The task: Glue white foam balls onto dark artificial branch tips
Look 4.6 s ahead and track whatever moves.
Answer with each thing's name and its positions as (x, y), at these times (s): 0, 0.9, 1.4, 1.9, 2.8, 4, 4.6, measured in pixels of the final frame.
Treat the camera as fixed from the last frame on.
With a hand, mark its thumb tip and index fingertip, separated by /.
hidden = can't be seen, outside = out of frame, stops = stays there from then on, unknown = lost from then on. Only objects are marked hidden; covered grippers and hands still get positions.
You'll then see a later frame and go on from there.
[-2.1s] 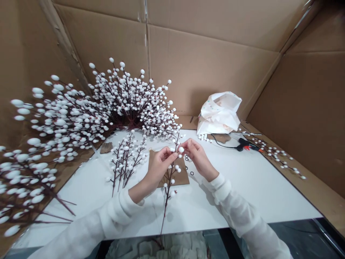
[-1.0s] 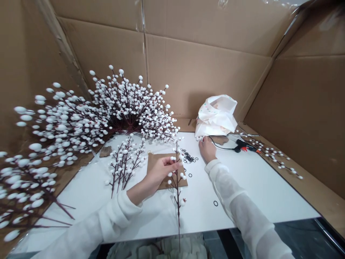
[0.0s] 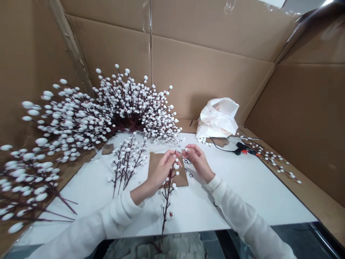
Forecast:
dark branch with white foam balls: (168, 190) (167, 195) (167, 195) (167, 196) (170, 194) (172, 182) (131, 165)
white foam ball: (187, 150) (184, 155) (183, 156) (183, 157) (182, 155) hidden hidden
left hand: (178, 154)/(179, 157) (183, 157)/(181, 165) (182, 158)/(181, 165) (181, 159)/(181, 167) (181, 157)/(182, 164) (175, 175)/(174, 178) (132, 160)/(128, 163)
right hand: (188, 149)/(186, 149) (186, 154)/(183, 156) (185, 155)/(182, 156) (184, 156)/(181, 156) (183, 155)/(181, 154) (201, 147)/(196, 138) (200, 146)/(194, 145)

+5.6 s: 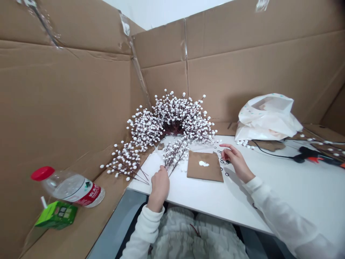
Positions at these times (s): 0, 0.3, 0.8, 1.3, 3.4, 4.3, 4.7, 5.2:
small bunch of white-tipped branches: (174, 155) (171, 150) (178, 158) (179, 157) (102, 165) hidden hidden hidden
left hand: (163, 172)/(164, 171) (163, 169)/(163, 169) (169, 176)/(169, 176) (173, 174)/(170, 176) (121, 174)/(128, 180) (127, 174)/(135, 180) (128, 173)/(133, 179) (133, 176)/(134, 186)
right hand: (224, 150)/(220, 147) (223, 150)/(219, 148) (222, 152)/(218, 151) (221, 152)/(217, 150) (165, 175)/(163, 176) (142, 175)/(138, 171) (138, 177)/(138, 178) (137, 178)/(143, 181)

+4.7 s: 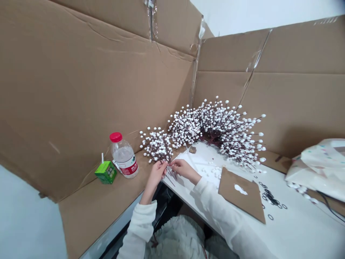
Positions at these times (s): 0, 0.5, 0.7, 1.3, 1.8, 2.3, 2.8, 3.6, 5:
left hand: (169, 160)/(168, 166) (169, 164)/(166, 173) (169, 163)/(167, 172) (169, 163)/(167, 172) (170, 163)/(168, 170) (170, 164)/(168, 171) (168, 165)/(165, 174) (163, 160)/(163, 168) (165, 161)/(164, 170)
right hand: (171, 167)/(170, 167) (170, 168)/(174, 173) (168, 170)/(173, 173) (170, 169)/(173, 172) (173, 173)/(174, 174) (175, 175)/(178, 175) (178, 187)/(176, 169) (174, 183)/(177, 174) (169, 168)/(174, 169)

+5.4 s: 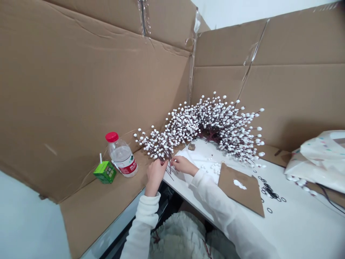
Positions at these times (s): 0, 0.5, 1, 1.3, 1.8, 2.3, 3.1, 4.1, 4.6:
large bunch of white-tipped branches: (157, 145) (160, 145) (159, 145) (159, 145) (160, 144) (160, 145) (158, 141) (166, 140) (175, 139)
right hand: (172, 162)/(172, 166) (171, 160)/(175, 161) (169, 153)/(170, 165) (165, 162)/(166, 163) (167, 158)/(168, 158) (161, 162)/(165, 165) (168, 158)/(168, 159) (173, 160)/(180, 156) outside

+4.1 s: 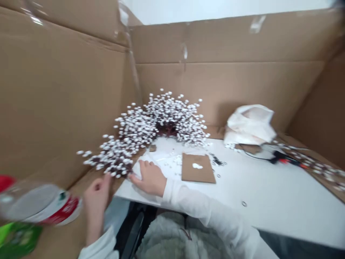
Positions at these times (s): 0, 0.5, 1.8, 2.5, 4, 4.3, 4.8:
large bunch of white-tipped branches: (114, 158) (122, 153) stops
dark branch with white foam balls: hidden hidden hidden (198, 145) (202, 159) stops
right hand: (130, 177)/(139, 168) (279, 166)/(276, 162) unknown

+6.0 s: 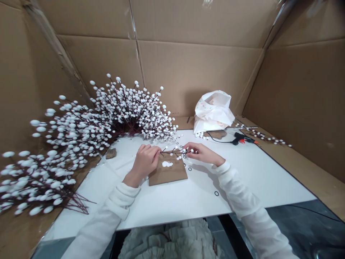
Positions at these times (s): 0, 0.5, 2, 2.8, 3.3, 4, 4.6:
dark branch with white foam balls: (170, 152) (167, 152) (163, 160) (163, 161) (162, 154) (159, 152) (157, 154)
left hand: (159, 153)/(161, 154) (152, 150)/(156, 149) (150, 153)/(157, 150) (152, 153)/(158, 151) (150, 150)/(157, 145) (137, 146)/(143, 148) (136, 145)/(142, 145)
right hand: (187, 156)/(184, 152) (186, 155)/(179, 145) (176, 163)/(169, 165) (174, 165)/(168, 164) (175, 159)/(171, 162) (179, 152)/(176, 152) (179, 159)/(175, 159)

